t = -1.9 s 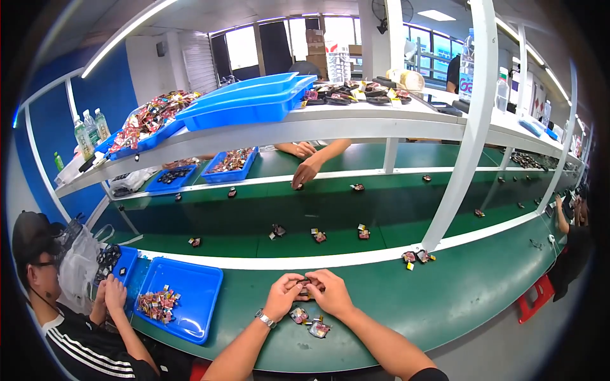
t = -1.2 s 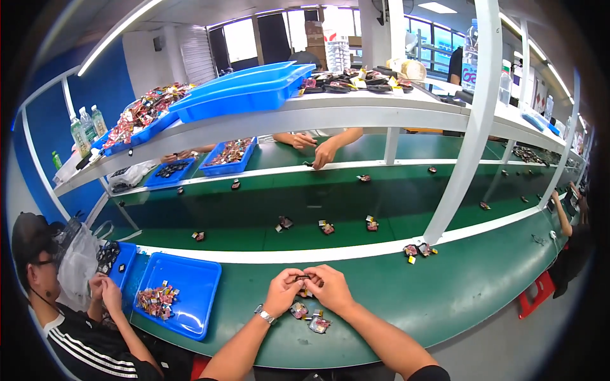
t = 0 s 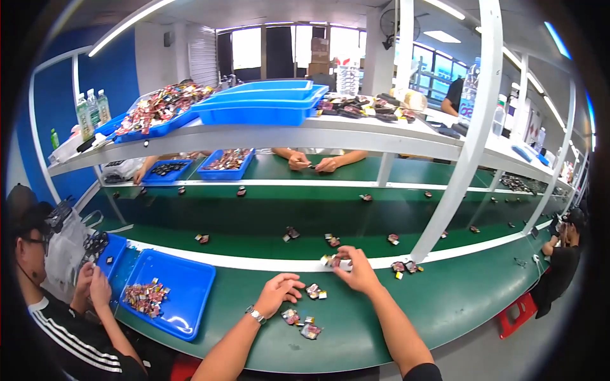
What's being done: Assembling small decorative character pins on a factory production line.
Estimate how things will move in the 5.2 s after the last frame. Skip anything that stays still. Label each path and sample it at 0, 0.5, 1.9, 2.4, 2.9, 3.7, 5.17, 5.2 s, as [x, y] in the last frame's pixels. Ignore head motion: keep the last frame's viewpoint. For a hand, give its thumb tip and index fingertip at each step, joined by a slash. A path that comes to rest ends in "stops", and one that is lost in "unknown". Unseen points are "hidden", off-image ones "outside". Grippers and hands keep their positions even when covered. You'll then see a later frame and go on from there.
black and pink character pin with tag: [337, 260] [306, 287] [307, 290] [309, 290] [307, 293] [307, 288] stops
left hand: [291, 280]/[297, 279] [295, 287]/[302, 277] [298, 295]/[302, 283] [296, 291]/[300, 284] [295, 292]/[297, 289] [292, 289]/[296, 284] stops
right hand: [337, 270]/[341, 252] [306, 290]/[304, 278] [307, 294]/[304, 291] [305, 294]/[303, 292] [304, 294]/[301, 292] [301, 295]/[298, 290] stops

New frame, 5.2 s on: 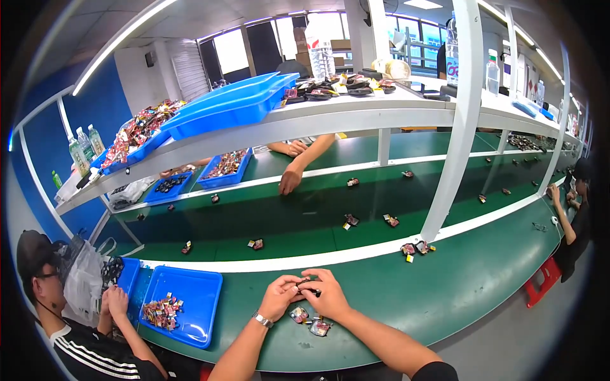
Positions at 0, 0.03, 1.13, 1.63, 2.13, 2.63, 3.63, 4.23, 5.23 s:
black and pink character pin with tag: [302, 284] [302, 285] [290, 286] [285, 288] [299, 287] [316, 261] [367, 238] stops
black and pink character pin with tag: [392, 221] [392, 221] [392, 221] [392, 221] [392, 221] [392, 221] [355, 255] [353, 271] [353, 271]
black and pink character pin with tag: [351, 220] [351, 220] [351, 220] [351, 220] [351, 220] [351, 220] [351, 220] [383, 214] [229, 297]
right hand: [304, 292]/[300, 286] [304, 292]/[300, 286] [304, 287]/[301, 281] [305, 287]/[302, 281] [307, 285]/[306, 279] [326, 255]/[328, 252] [362, 258]/[360, 240] [398, 218]/[402, 205] [313, 294]/[309, 289]

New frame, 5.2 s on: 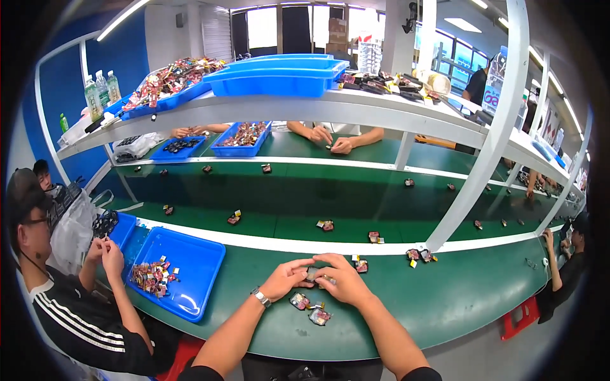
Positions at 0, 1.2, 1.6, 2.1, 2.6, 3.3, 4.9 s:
black and pink character pin with tag: [314, 273] [326, 269] [329, 270] [330, 270] [336, 268] [331, 266] [368, 234]
black and pink character pin with tag: [326, 226] [326, 226] [326, 226] [326, 226] [326, 226] [326, 226] [376, 229]
right hand: [319, 281]/[316, 276] [312, 281]/[310, 275] [311, 279]/[309, 273] [309, 279]/[307, 272] [307, 278]/[305, 271] [310, 275]/[311, 270] [368, 234]/[376, 221]

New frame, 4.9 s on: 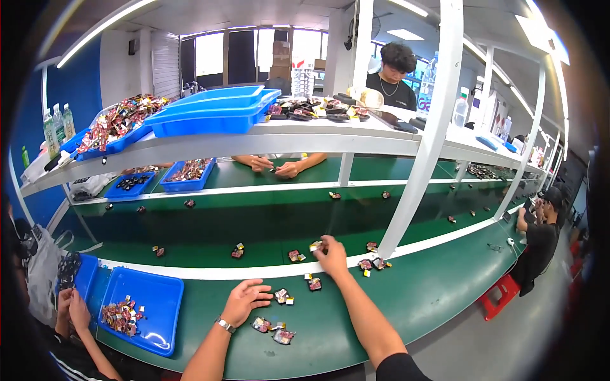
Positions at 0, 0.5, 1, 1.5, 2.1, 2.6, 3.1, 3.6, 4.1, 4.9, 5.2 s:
black and pink character pin with tag: [319, 247] [255, 297] [253, 290] [259, 289] [262, 291] [269, 291] [274, 289] [276, 287] [281, 284] [272, 285] [268, 287]
right hand: [317, 252]/[323, 238] [275, 305]/[265, 285] [268, 297]/[264, 288] [272, 302]/[269, 296] [268, 301]/[268, 297] [268, 300]/[267, 295] [264, 302]/[262, 296] [263, 302]/[258, 297] [263, 302]/[258, 295] [265, 297]/[262, 291] [265, 299]/[263, 293]

